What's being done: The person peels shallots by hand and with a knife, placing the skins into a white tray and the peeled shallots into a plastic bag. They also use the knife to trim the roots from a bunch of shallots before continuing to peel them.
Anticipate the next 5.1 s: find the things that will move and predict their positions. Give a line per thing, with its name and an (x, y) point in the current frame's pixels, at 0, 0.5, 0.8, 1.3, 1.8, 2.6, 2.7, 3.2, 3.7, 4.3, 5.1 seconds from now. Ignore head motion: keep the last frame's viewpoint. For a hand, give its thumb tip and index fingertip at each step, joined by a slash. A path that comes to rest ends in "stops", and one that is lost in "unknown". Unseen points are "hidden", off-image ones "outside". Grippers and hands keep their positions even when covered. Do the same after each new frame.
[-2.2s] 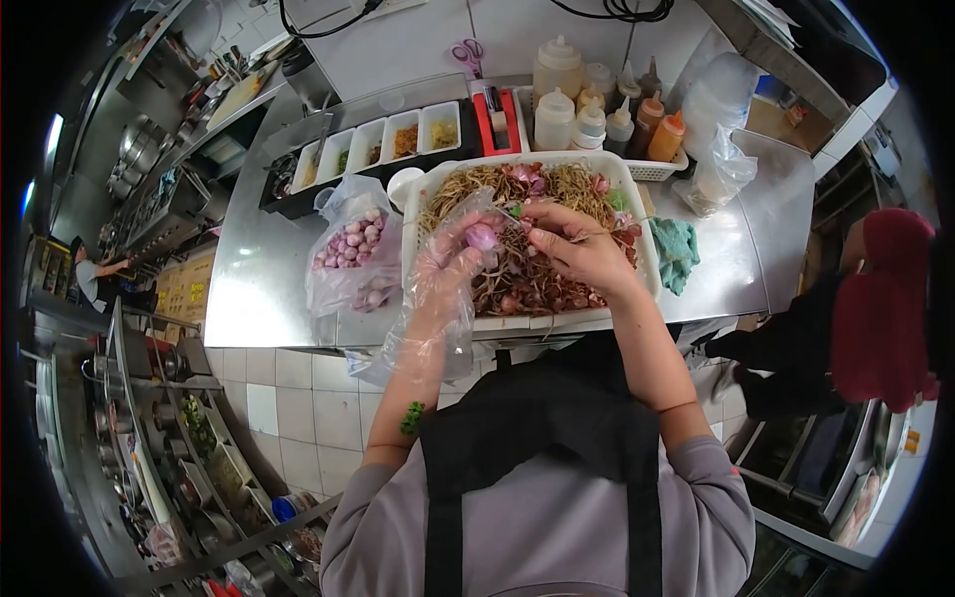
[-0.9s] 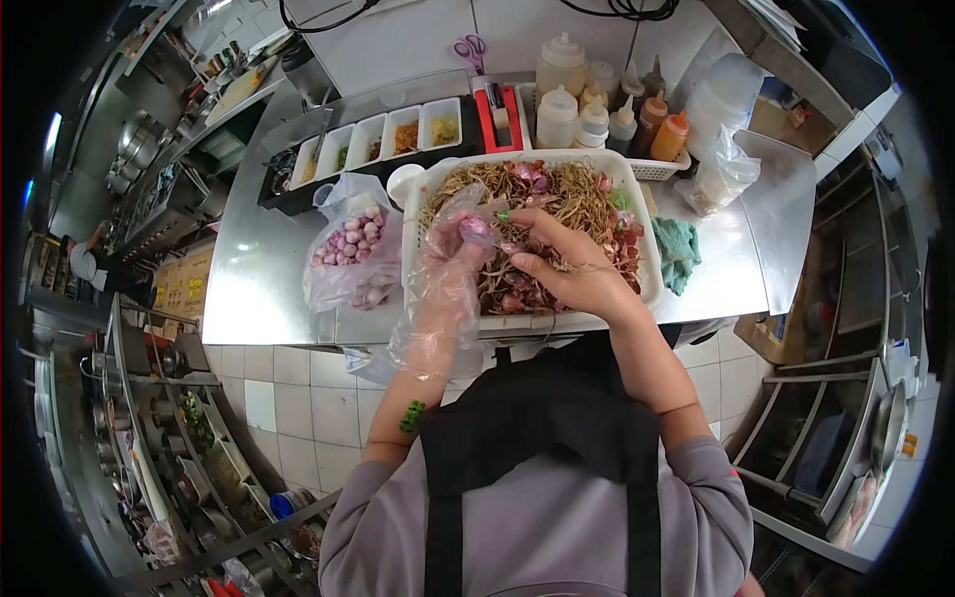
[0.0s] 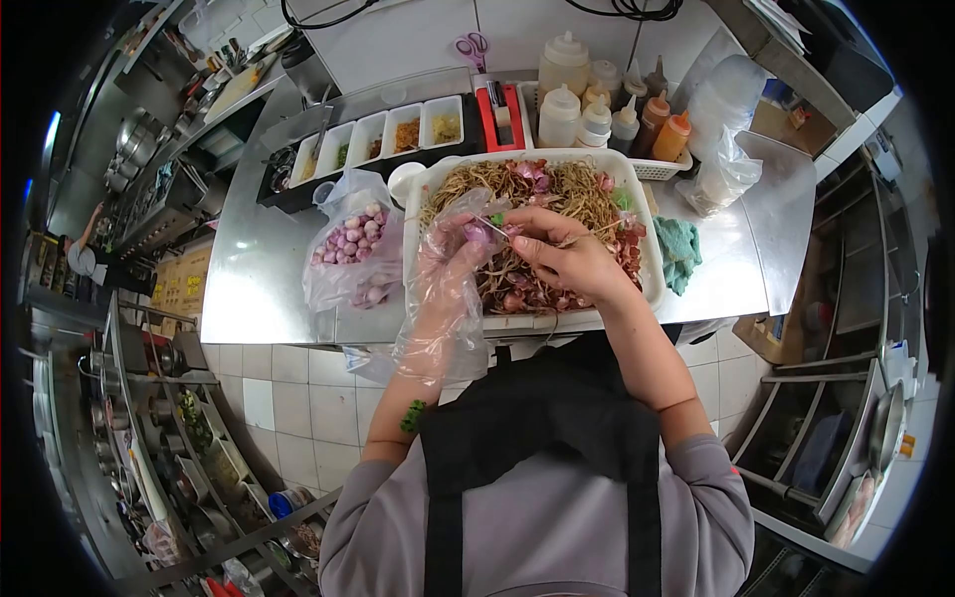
small paring knife: (501, 233) (526, 207) (499, 227) (538, 203) (542, 237) (589, 172) (601, 175) (559, 213) (581, 206) (581, 209) (551, 247)
purple shallot: (476, 234) (460, 229) (458, 226) (475, 217) hidden hidden hidden hidden hidden hidden hidden
bunch of shallots with dry stalks: (545, 199) (545, 199) (545, 199) (545, 199) (545, 199) (529, 235) (531, 237) (528, 248) (523, 226) (520, 225) (537, 207)
left hand: (478, 245)/(468, 218) (456, 244)/(452, 210) (455, 241)/(452, 206) (459, 220)/(470, 196) (349, 238)/(332, 223) (478, 254)/(465, 224) (473, 245)/(468, 215) (525, 202)/(530, 181) (455, 216)/(444, 200) (458, 222)/(445, 200) (553, 160)/(518, 135)
right hand: (513, 244)/(499, 227) (535, 222)/(529, 199) (520, 249)/(501, 227) (548, 216)/(541, 188) (561, 248)/(544, 223) (630, 178)/(614, 162) (637, 176)/(612, 155) (581, 220)/(561, 206) (613, 212)/(592, 199) (620, 218)/(595, 204) (592, 252)/(569, 237)

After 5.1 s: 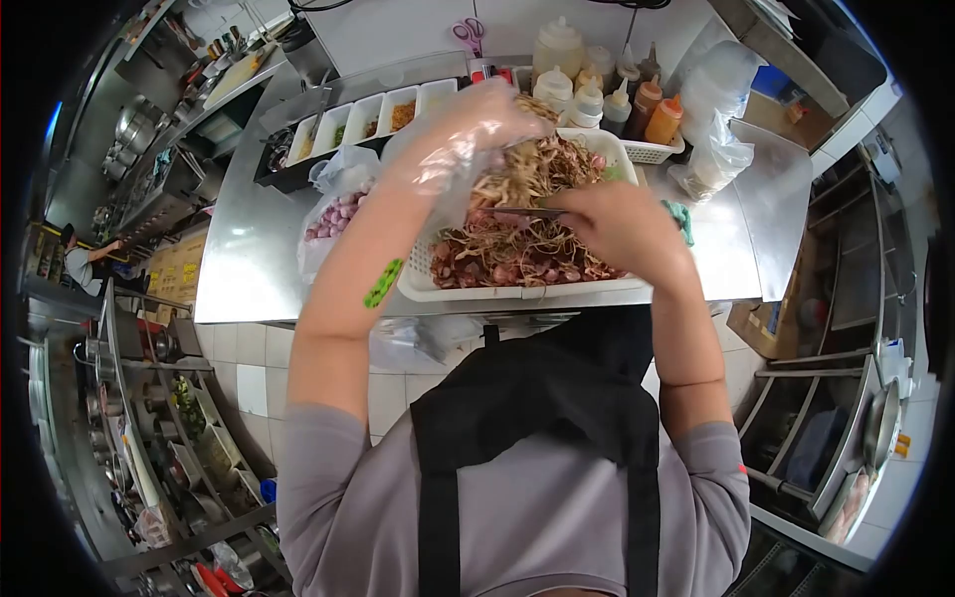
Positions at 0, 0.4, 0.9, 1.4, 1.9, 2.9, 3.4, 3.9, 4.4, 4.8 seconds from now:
small paring knife: (537, 212) (555, 176) (563, 184) (527, 205) hidden hidden (542, 214) (511, 185) (488, 199) (489, 193)
bunch of shallots with dry stalks: (525, 176) (542, 184) (539, 183) (538, 177) (538, 189) (539, 187) (530, 154) stops
reddish-purple shallot: hidden hidden (503, 196) (472, 201) (464, 206) (456, 212) (466, 190) (466, 178) (469, 206) (475, 204)
left hand: (541, 131)/(508, 110) (542, 128)/(533, 125) (505, 226)/(507, 185) (489, 207)/(471, 187) (481, 201)/(467, 200) (448, 191)/(458, 196) (473, 172)/(477, 182) (458, 185)/(464, 165) (479, 198)/(484, 183) (488, 204)/(482, 183)
right hand: (578, 217)/(555, 202) (587, 203)/(562, 178) (588, 196)/(575, 176) (542, 226)/(531, 187) (485, 254)/(476, 231) (485, 258)/(472, 239) (570, 244)/(547, 210) (526, 197)/(520, 176) (499, 217)/(497, 183) (500, 212)/(501, 188)

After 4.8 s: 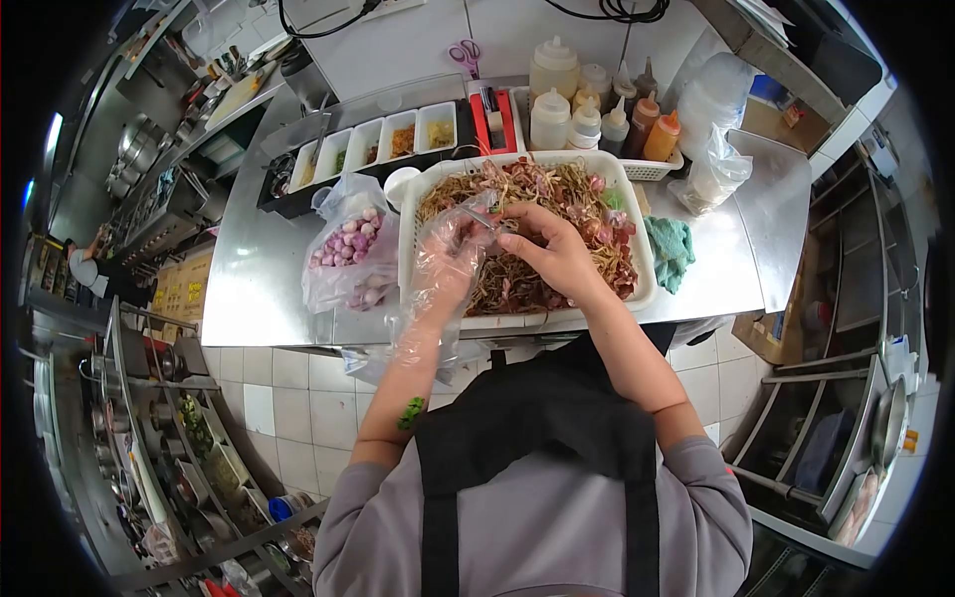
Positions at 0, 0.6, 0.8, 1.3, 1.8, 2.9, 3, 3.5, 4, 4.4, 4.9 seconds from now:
small paring knife: (489, 224) (477, 217) (469, 227) (476, 218) (481, 228) (476, 220) (477, 214) (488, 199) (474, 224) stops
reddish-purple shallot: (476, 234) (472, 234) (471, 240) (475, 231) (472, 233) (471, 234) (472, 233) (456, 213) (458, 210) (458, 224) (466, 231)
left hand: (489, 235)/(482, 213) (472, 220)/(477, 205) (465, 225)/(473, 213) (464, 218)/(471, 204) (472, 228)/(474, 208) (478, 225)/(477, 210) (478, 229)/(477, 216) (450, 224)/(449, 205) (452, 228)/(443, 207) (460, 227)/(451, 205) (466, 235)/(467, 221)
right hand: (501, 243)/(501, 218) (492, 235)/(499, 225) (488, 246)/(494, 233) (497, 233)/(497, 232) (501, 246)/(496, 204) (490, 231)/(500, 223) (493, 234)/(499, 230) (504, 219)/(504, 208) (484, 242)/(484, 213) stops

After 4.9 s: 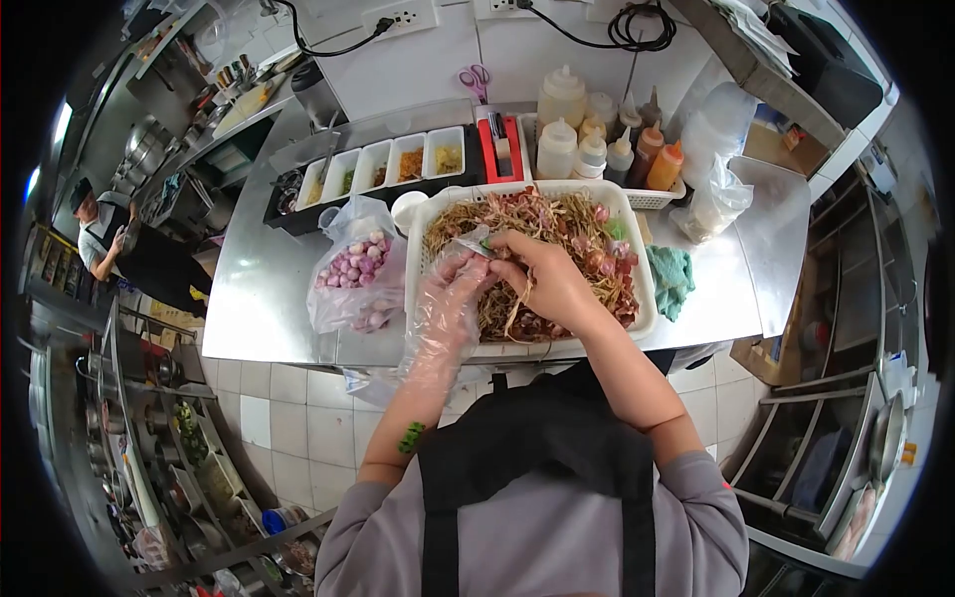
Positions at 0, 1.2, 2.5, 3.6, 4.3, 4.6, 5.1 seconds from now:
left hand: (475, 266)/(475, 251) (459, 263)/(449, 239) (462, 262)/(458, 242) (462, 264)/(463, 242) (454, 263)/(455, 236) stops

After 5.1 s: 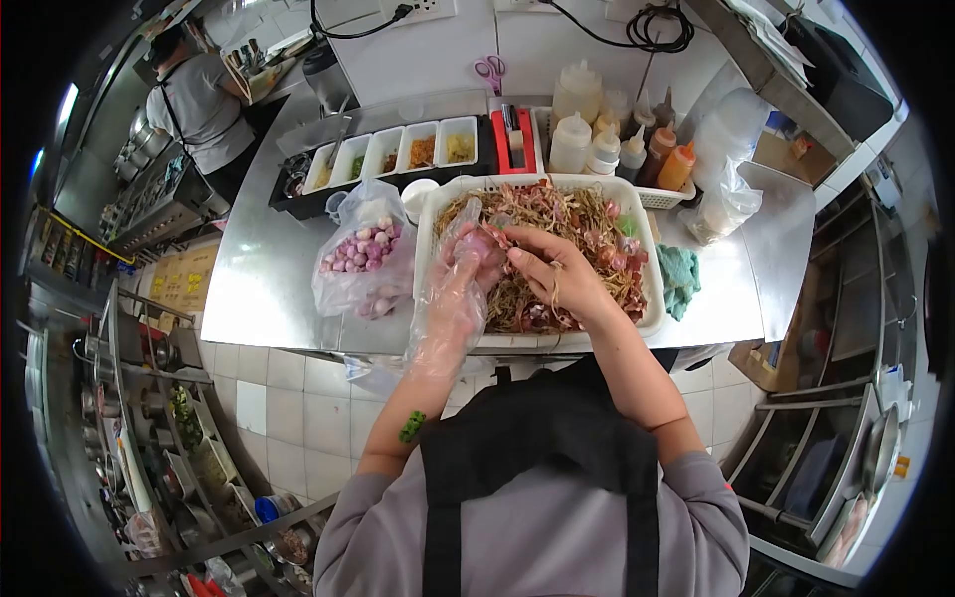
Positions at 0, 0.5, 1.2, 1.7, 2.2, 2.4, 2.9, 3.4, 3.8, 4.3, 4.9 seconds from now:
small paring knife: (500, 243) (508, 235) (498, 249) (508, 244) (510, 234) (529, 220) (549, 225) (566, 254) (538, 247) (533, 250) (529, 257)
reddish-purple shallot: (475, 246) (479, 245) (481, 243) (483, 245) (478, 253) (476, 252) (362, 211) hidden hidden hidden hidden
left hand: (473, 252)/(469, 227) (477, 255)/(474, 227) (481, 257)/(475, 234) (470, 255)/(476, 233) (472, 254)/(475, 232) (472, 248)/(482, 219) (370, 215)/(364, 197) (357, 231)/(356, 217) (498, 247)/(493, 238) (490, 251)/(490, 241) (472, 257)/(467, 231)
right hand: (509, 253)/(498, 235) (520, 251)/(510, 231) (508, 265)/(504, 240) (521, 260)/(505, 252) (522, 248)/(516, 230) (534, 235)/(531, 218) (556, 239)/(566, 212) (564, 265)/(560, 237) (556, 266)/(545, 231) (543, 277)/(535, 248) (547, 285)/(536, 254)

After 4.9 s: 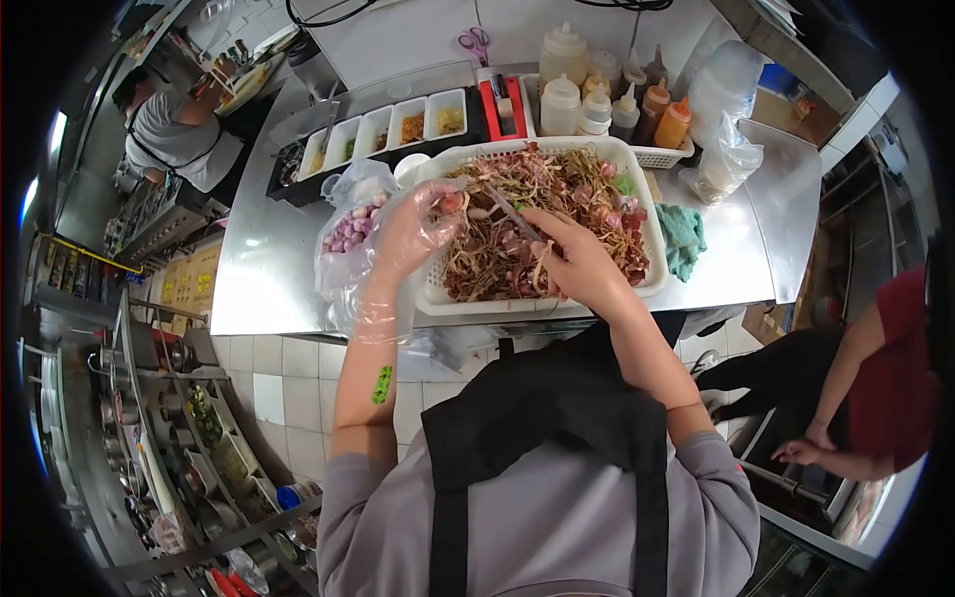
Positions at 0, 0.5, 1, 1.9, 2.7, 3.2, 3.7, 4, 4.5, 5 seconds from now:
small paring knife: (518, 218) (518, 194) (536, 172) (474, 164) (516, 181) (493, 215) (490, 219) (487, 213) (497, 194) (493, 192)
red-brown shallot: (449, 203) (448, 195) (422, 185) (395, 192) (483, 198) (482, 207) (479, 206) (481, 212) (493, 214) (492, 216)
left hand: (461, 223)/(453, 198) (425, 190)/(447, 188) (445, 191)/(425, 161) (430, 203)/(397, 178) (472, 198)/(466, 183) (478, 209)/(479, 188) (483, 218)/(477, 193) (486, 214)/(491, 201) (502, 223)/(494, 203) (499, 220)/(490, 199)
right hand: (538, 245)/(525, 214) (529, 226)/(522, 194) (542, 203)/(540, 168) (497, 199)/(488, 157) (521, 203)/(538, 170) (508, 235)/(506, 197) (508, 242)/(500, 202) (505, 240)/(502, 206) (508, 221)/(516, 213) (514, 216)/(521, 206)

